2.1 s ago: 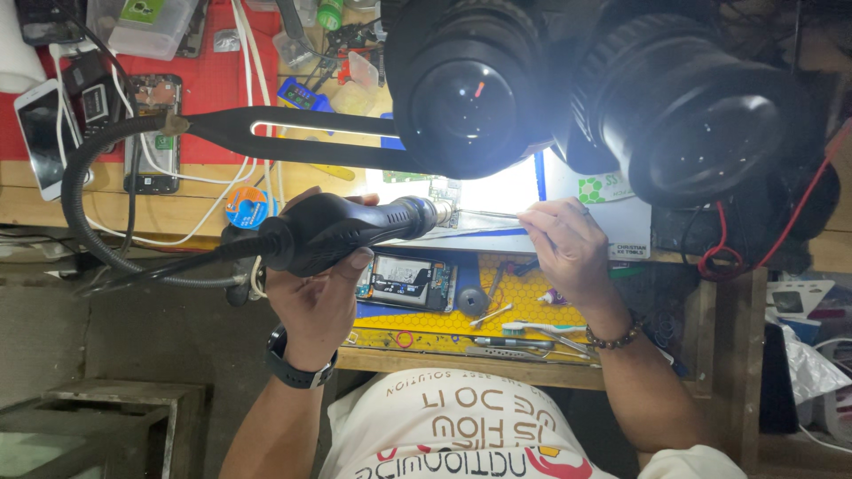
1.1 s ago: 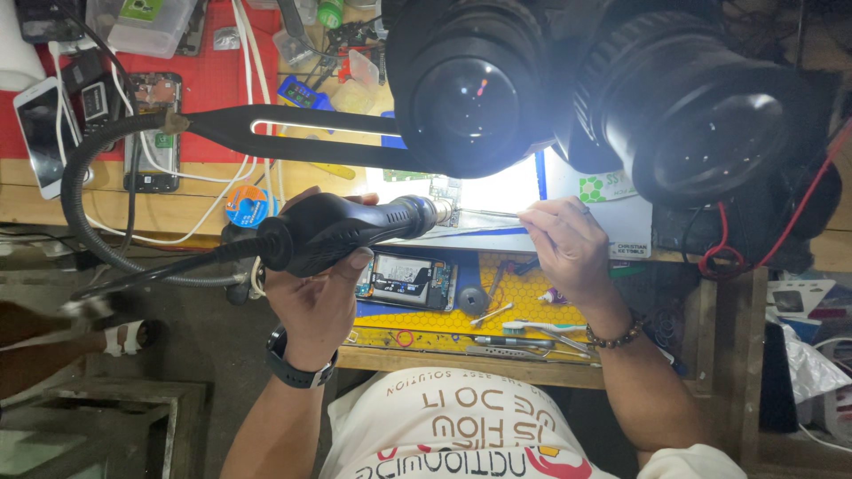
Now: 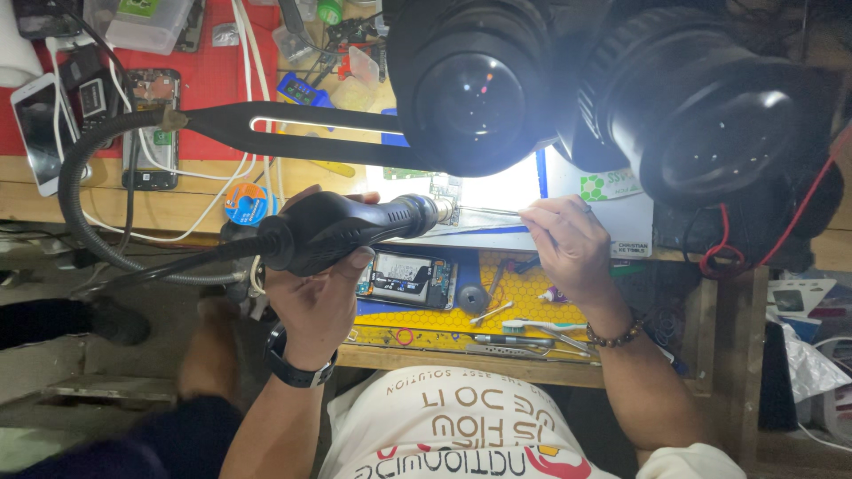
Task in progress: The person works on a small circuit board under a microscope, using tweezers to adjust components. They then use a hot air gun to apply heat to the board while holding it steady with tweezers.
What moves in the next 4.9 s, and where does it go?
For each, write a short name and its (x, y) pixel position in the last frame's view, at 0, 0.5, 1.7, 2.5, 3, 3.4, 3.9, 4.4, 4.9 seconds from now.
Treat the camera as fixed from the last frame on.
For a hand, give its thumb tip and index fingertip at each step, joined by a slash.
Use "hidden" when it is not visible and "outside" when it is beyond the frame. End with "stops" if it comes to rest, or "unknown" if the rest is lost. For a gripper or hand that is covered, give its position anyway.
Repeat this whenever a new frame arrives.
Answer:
left hand: (373, 248)/(332, 195) (376, 248)/(344, 202) (372, 247)/(342, 209) (368, 250)/(339, 208) (366, 254)/(340, 212) (366, 255)/(335, 210) (368, 256)/(346, 220) (368, 258)/(325, 199) (368, 258)/(324, 199)

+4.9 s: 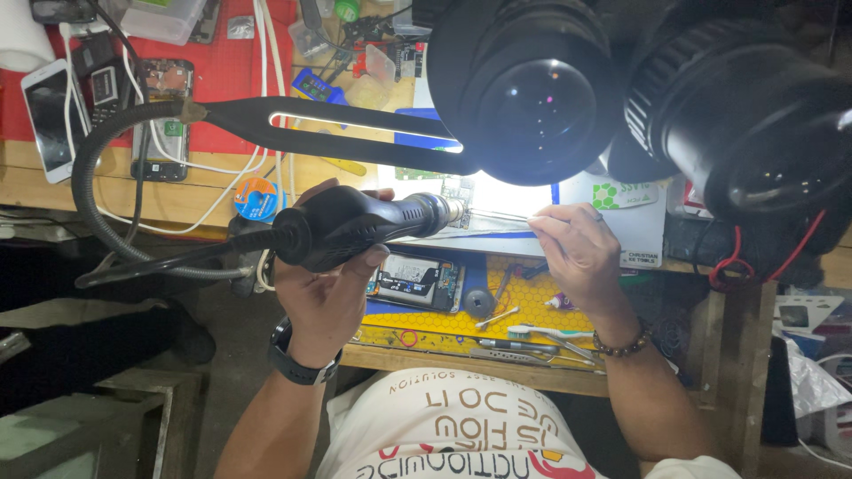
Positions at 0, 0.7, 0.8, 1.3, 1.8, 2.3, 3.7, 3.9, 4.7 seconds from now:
right hand: (533, 228)/(534, 222) (532, 227)/(534, 223) (533, 227)/(534, 222) (532, 227)/(534, 223) (531, 226)/(534, 222) (532, 225)/(537, 223) (531, 222)/(536, 220) (532, 222)/(538, 220) (601, 258)/(594, 251)

